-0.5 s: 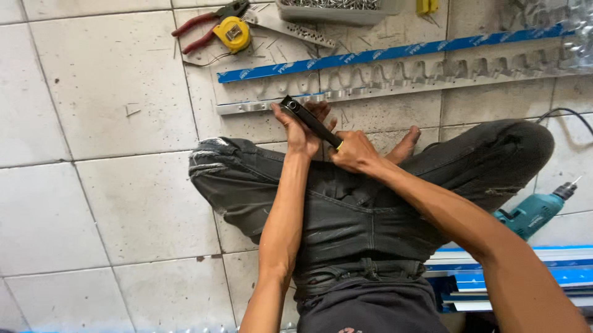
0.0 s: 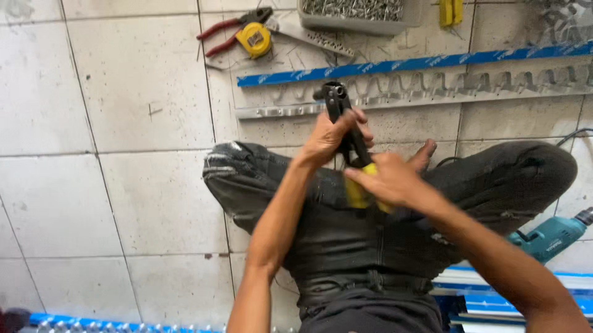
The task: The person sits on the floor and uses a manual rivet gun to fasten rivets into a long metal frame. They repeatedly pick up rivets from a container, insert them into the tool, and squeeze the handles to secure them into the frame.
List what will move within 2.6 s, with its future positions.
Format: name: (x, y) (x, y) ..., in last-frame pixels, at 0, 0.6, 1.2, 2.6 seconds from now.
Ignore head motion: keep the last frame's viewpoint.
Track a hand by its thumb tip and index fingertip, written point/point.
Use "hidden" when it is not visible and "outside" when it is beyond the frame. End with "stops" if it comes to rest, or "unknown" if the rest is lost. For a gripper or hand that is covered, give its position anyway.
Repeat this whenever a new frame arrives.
black rivet gun with yellow handles: (350, 143) (353, 167) (345, 170) (314, 188)
left hand: (359, 109)/(368, 119) (365, 177)/(347, 176) (360, 174)/(344, 179) (361, 191)/(342, 165)
right hand: (347, 172)/(369, 181) (350, 14)/(356, 12) (366, 4)/(365, 2) (377, 215)/(377, 148)

